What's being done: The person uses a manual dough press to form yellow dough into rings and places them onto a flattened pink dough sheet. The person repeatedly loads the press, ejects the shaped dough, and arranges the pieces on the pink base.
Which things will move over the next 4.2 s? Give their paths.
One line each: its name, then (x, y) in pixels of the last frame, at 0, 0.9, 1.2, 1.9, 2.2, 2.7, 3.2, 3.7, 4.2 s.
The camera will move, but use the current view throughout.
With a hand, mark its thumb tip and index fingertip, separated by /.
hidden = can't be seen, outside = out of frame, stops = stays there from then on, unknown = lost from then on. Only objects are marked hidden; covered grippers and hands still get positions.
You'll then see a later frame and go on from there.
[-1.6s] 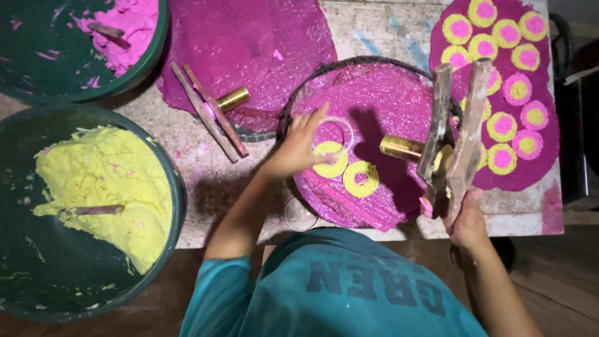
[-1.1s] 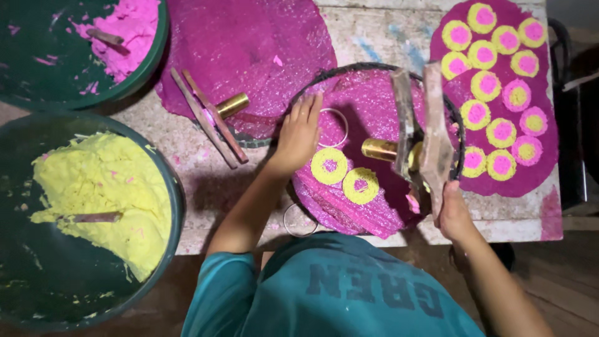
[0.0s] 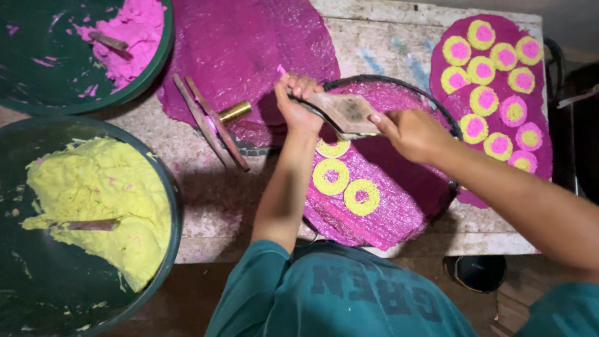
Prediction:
wooden dough press with brass barrel: (344, 114) (449, 88) (489, 141) (488, 182) (409, 153) (218, 180) outside outside outside
thin white ring mold: (336, 138) (341, 130) (341, 131) (347, 103) stops
left hand: (283, 75)/(291, 88) (357, 140)/(327, 98) (354, 147)/(330, 101) (235, 229)/(230, 215) (151, 286)/(157, 275) outside outside outside (11, 328)/(30, 300)
right hand: (375, 118)/(385, 131) (487, 120)/(468, 147) (513, 184)/(468, 177) (495, 224)/(445, 211) (437, 198)/(395, 192) (261, 219)/(244, 211) outside outside outside

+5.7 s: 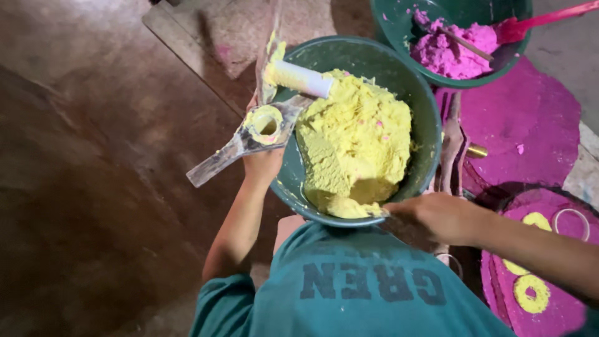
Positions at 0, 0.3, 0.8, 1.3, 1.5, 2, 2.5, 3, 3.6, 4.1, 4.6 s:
wooden dough press with brass barrel: (269, 117) (318, 146) (320, 147) (319, 145) (325, 147) (304, 146) (293, 127) (296, 100) (268, 86) (477, 243) (586, 329)
flat wooden spatula with yellow dough: (370, 210) (406, 181) (372, 173) (373, 176) (363, 164) (368, 157) (373, 148) (356, 153) (347, 194) (374, 198) (403, 202)
left hand: (289, 124)/(265, 94) (330, 160)/(321, 125) (327, 166)/(325, 135) (328, 163)/(320, 126) (329, 162)/(330, 122) (314, 158)/(308, 120) (312, 142)/(298, 115) (315, 115)/(294, 75) (293, 110)/(285, 92) (428, 252)/(443, 221) (556, 334)/(588, 317)
right hand: (409, 219)/(384, 205) (448, 187)/(429, 185) (420, 195)/(406, 179) (416, 197)/(408, 186) (411, 191)/(410, 183) (446, 182)/(429, 160) (421, 175)/(414, 153) (379, 169)/(368, 145) (378, 202)/(364, 173) outside outside

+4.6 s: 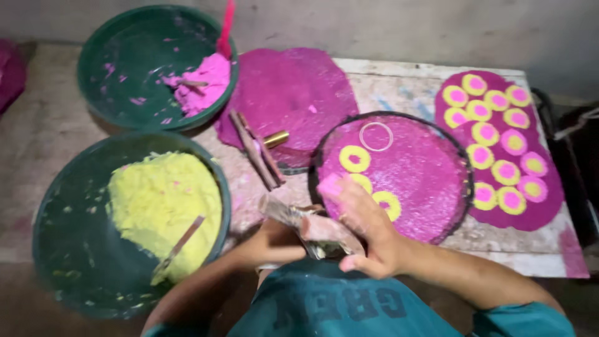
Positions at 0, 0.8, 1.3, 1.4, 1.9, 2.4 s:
wooden dough press with brass barrel: (318, 234) (544, 195) (494, 173) (491, 177) (499, 194) (398, 222)
thin white ring mold: (376, 137) (376, 137) (376, 137) (376, 137) (365, 200) hidden
round black tray lined with pink sheet: (393, 180) (384, 176) (393, 174) (391, 176) (388, 168) (388, 168)
left hand: (319, 250)/(331, 217) (313, 149)/(317, 142) (353, 221)/(335, 175) (360, 227)/(346, 180) (364, 225)/(357, 181) (343, 158)/(380, 146)
right hand: (347, 262)/(348, 202) (509, 244)/(507, 208) (479, 228)/(468, 197) (478, 233)/(467, 199) (478, 250)/(476, 215) (441, 244)/(411, 254)

